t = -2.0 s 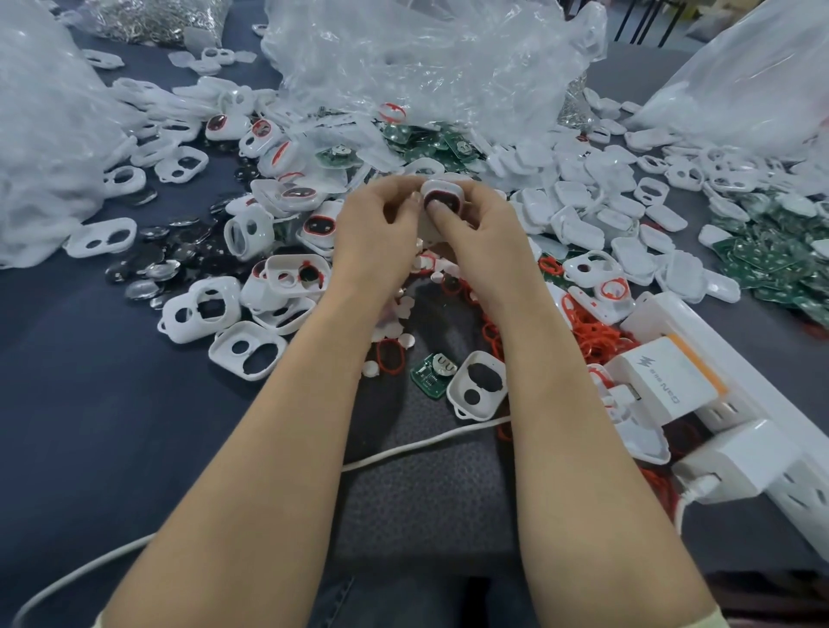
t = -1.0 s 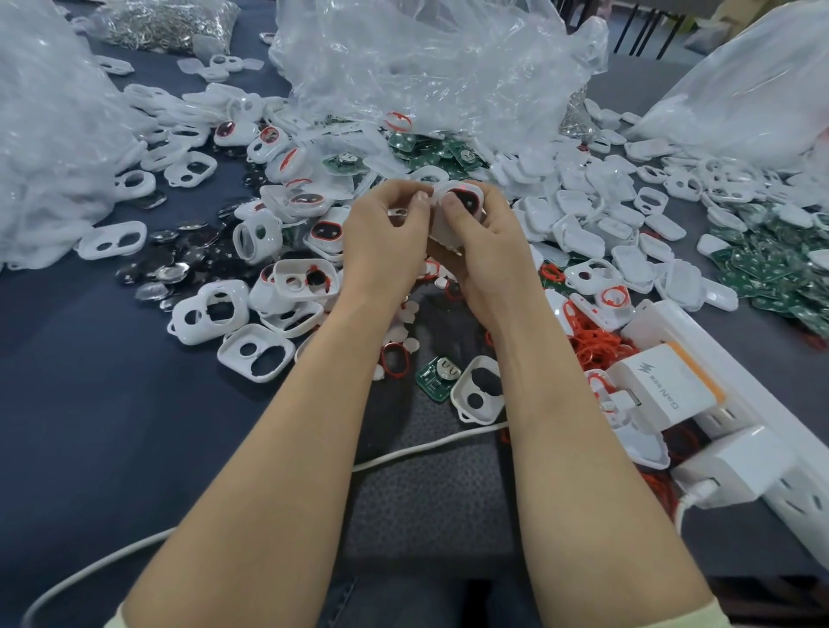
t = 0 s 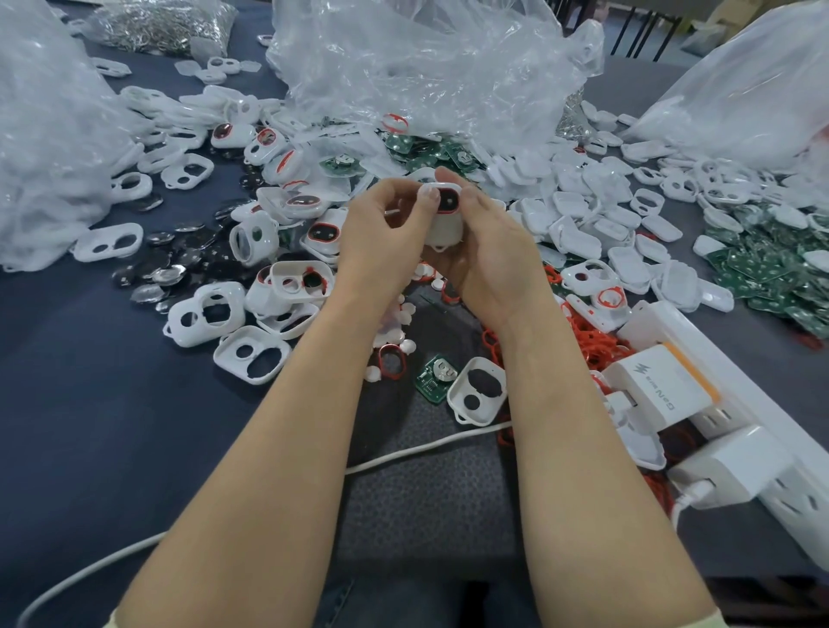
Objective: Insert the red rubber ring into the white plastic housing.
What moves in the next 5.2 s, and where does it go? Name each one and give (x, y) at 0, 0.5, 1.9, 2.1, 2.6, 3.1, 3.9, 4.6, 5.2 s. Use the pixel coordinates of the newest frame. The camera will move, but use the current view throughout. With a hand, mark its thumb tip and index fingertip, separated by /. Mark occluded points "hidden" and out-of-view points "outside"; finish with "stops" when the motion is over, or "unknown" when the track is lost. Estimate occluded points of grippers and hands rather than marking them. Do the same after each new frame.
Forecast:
white plastic housing with black panel: (442, 214) (439, 213) (445, 200) (445, 199) (448, 205) (456, 235) (438, 244) (441, 217) (451, 261)
left hand: (430, 183)/(434, 190) (428, 186)/(433, 195) (424, 184)/(430, 186) (420, 183)/(431, 186) (428, 199)/(439, 191) (452, 225)/(457, 191) (428, 247)/(425, 239) (424, 210)/(428, 181) (418, 223)/(437, 216)
right hand: (456, 193)/(429, 174) (445, 196)/(427, 175) (426, 198)/(423, 196) (430, 194)/(428, 195) (443, 204)/(447, 193) (473, 227)/(471, 206) (442, 243)/(437, 236) (450, 217)/(445, 195) (445, 258)/(446, 247)

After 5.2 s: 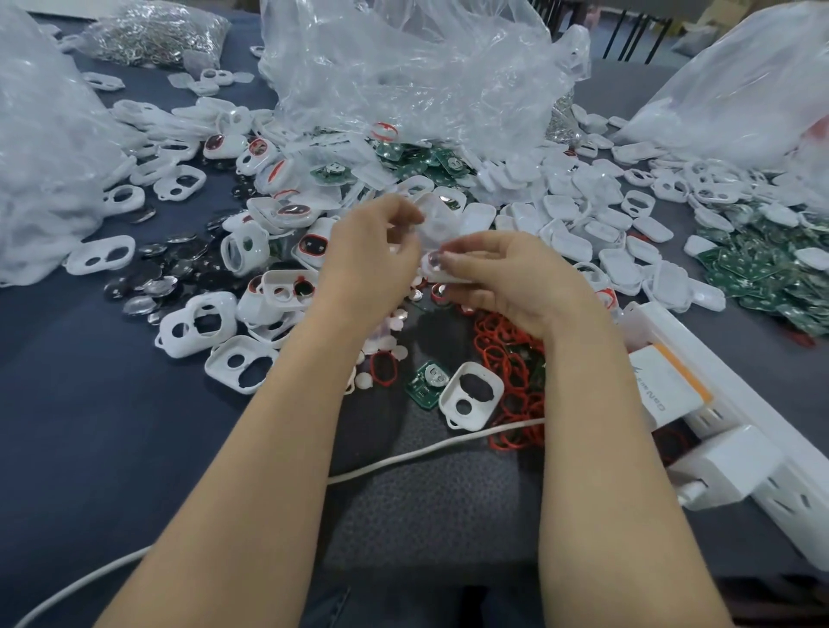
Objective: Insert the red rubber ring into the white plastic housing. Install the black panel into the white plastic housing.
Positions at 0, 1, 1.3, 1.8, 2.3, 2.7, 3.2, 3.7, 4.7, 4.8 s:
white plastic housing with black panel: (443, 265) hidden hidden hidden (423, 205) (423, 204) (446, 213) (441, 207) (436, 204) (433, 205)
left hand: (409, 229)/(427, 222) (495, 207)/(475, 186) (497, 211)/(470, 180) (448, 179)/(446, 168) (427, 205)/(418, 202) (428, 200)/(420, 202) (420, 204)/(430, 201) (419, 198)/(426, 196) (425, 201)/(422, 193) (421, 202)/(418, 191)
right hand: (437, 263)/(437, 252) (502, 203)/(483, 206) (527, 199)/(511, 198) (466, 299)/(449, 293) (434, 215)/(426, 208) (437, 205)/(425, 203) (433, 205)/(437, 203) (428, 206)/(431, 200) (440, 203)/(428, 198) (435, 207)/(423, 199)

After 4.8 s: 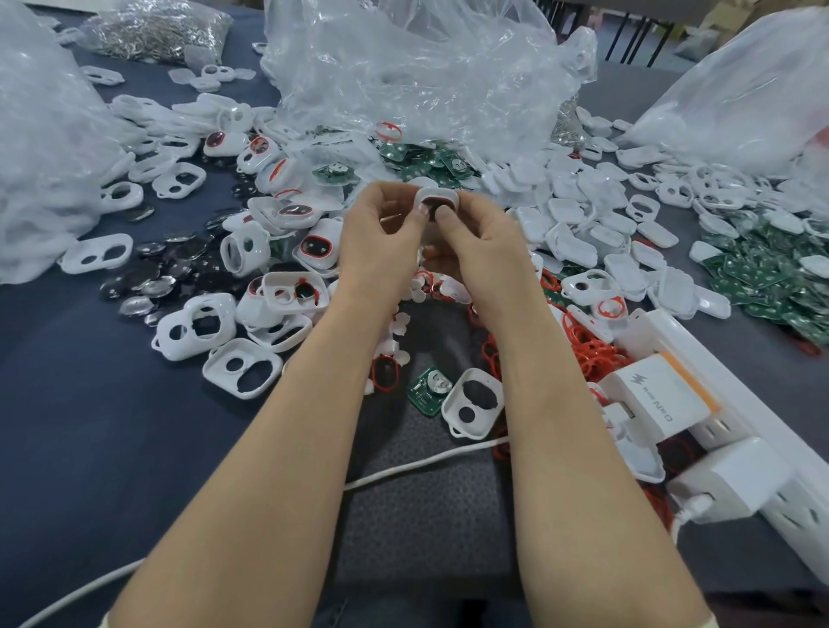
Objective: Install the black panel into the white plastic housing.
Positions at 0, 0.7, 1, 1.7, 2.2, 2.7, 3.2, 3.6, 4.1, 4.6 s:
right hand: (438, 210)/(426, 201) (431, 223)/(414, 212) (439, 209)/(436, 200) (430, 205)/(432, 194) (430, 209)/(431, 200) (433, 203)/(430, 199) (430, 204)/(426, 203) (436, 206)/(418, 196) (427, 217)/(420, 211) (426, 222)/(422, 211)

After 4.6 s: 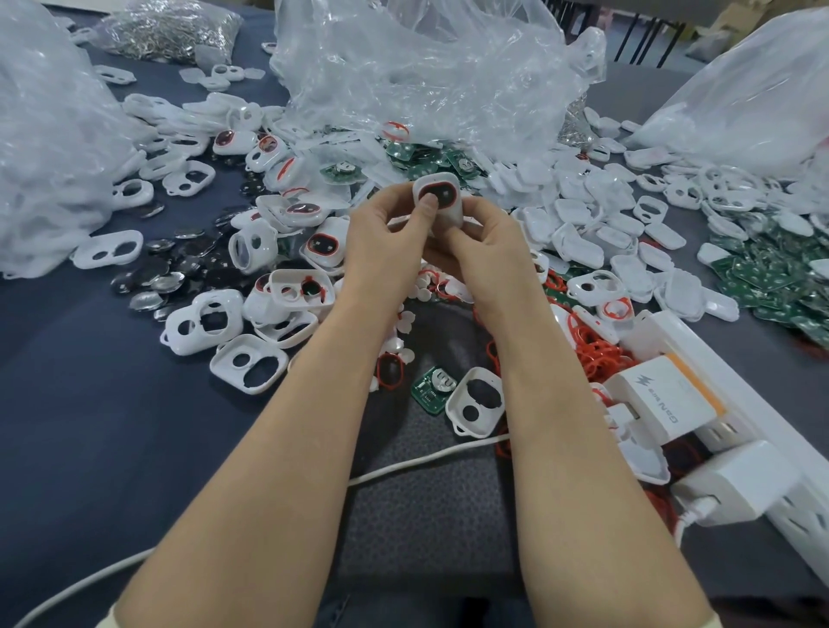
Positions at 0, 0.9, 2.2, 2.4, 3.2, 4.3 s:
white plastic housing with black panel: (438, 201) (431, 199) (443, 214) (446, 209) stops
left hand: (430, 199)/(440, 194) (425, 203)/(429, 193) (399, 194)/(413, 184) (410, 210)/(427, 195) (423, 208)/(433, 196) (418, 203)/(435, 196)
right hand: (433, 221)/(429, 210) (442, 206)/(435, 189) (436, 210)/(437, 203) stops

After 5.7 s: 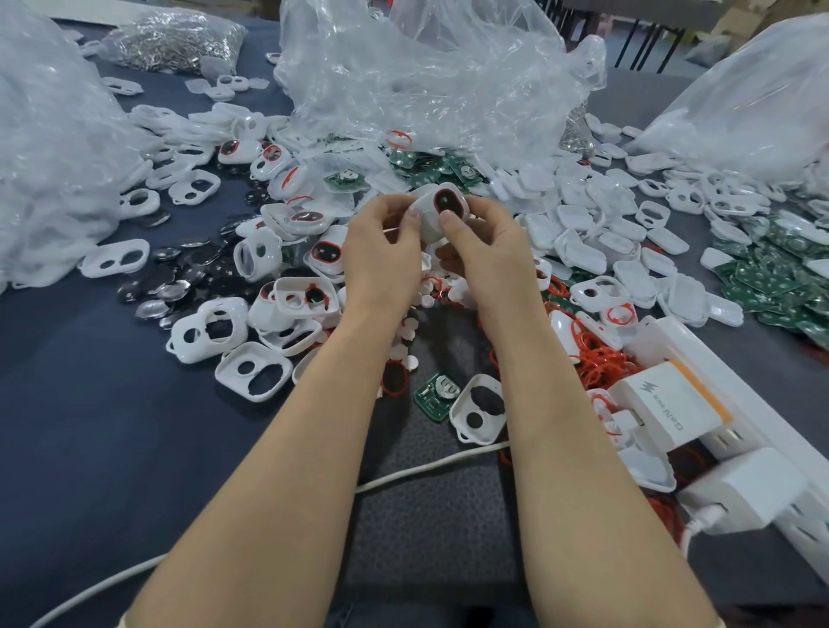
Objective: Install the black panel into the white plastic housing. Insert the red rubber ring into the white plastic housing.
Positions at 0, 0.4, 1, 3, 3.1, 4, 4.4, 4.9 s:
white plastic housing with black panel: (442, 210) (443, 212) (454, 214) (237, 181) (231, 175) stops
left hand: (412, 208)/(420, 203) (420, 210)/(414, 207) (432, 207)/(426, 202) unknown
right hand: (442, 215)/(443, 202) (440, 220)/(442, 207) (448, 207)/(446, 203) (245, 165)/(254, 155) (251, 169)/(255, 146) (257, 217)/(283, 193) (299, 157)/(299, 157) (317, 180)/(305, 173)

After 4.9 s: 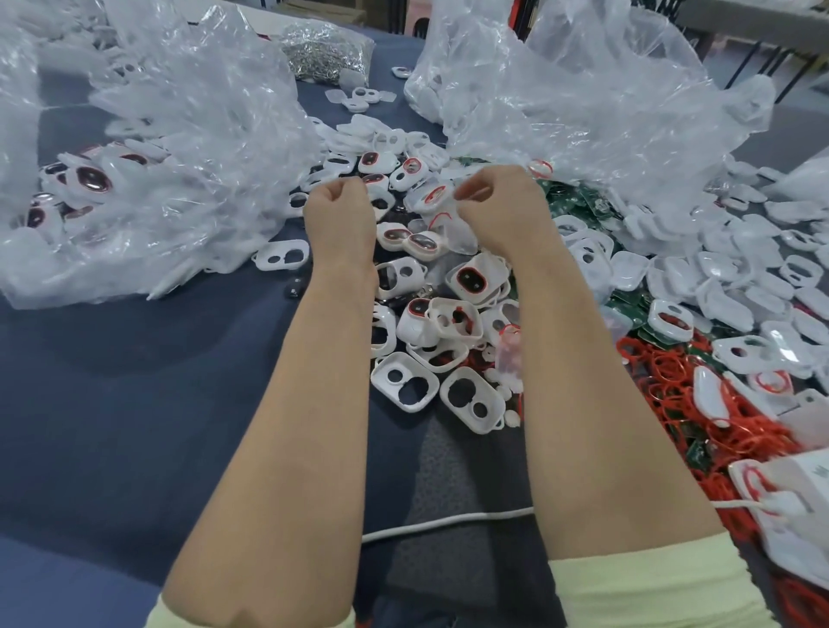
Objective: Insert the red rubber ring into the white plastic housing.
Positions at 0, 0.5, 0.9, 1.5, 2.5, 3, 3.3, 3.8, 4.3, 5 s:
empty white plastic housing: (399, 276) (393, 262) (560, 234) (547, 255) (569, 236) (576, 241) stops
red rubber ring: hidden hidden hidden hidden (586, 239) (580, 254) (582, 257) (576, 251) stops
left hand: (361, 191)/(365, 184) (356, 187)/(362, 179) (542, 183)/(533, 233) (532, 233)/(547, 243) (557, 228)/(564, 231) (557, 235)/(571, 235) (571, 238)/(572, 242) (559, 237)/(570, 238) (561, 239)/(567, 238) (555, 239)/(567, 239)
right hand: (464, 203)/(451, 195) (383, 285)/(400, 243) (545, 257)/(553, 184) (586, 277)/(585, 278) (598, 240)/(605, 239) (597, 251)/(591, 248) (596, 256)/(587, 252) (591, 251)/(590, 248) (588, 248)/(581, 250) (595, 246)/(595, 252)

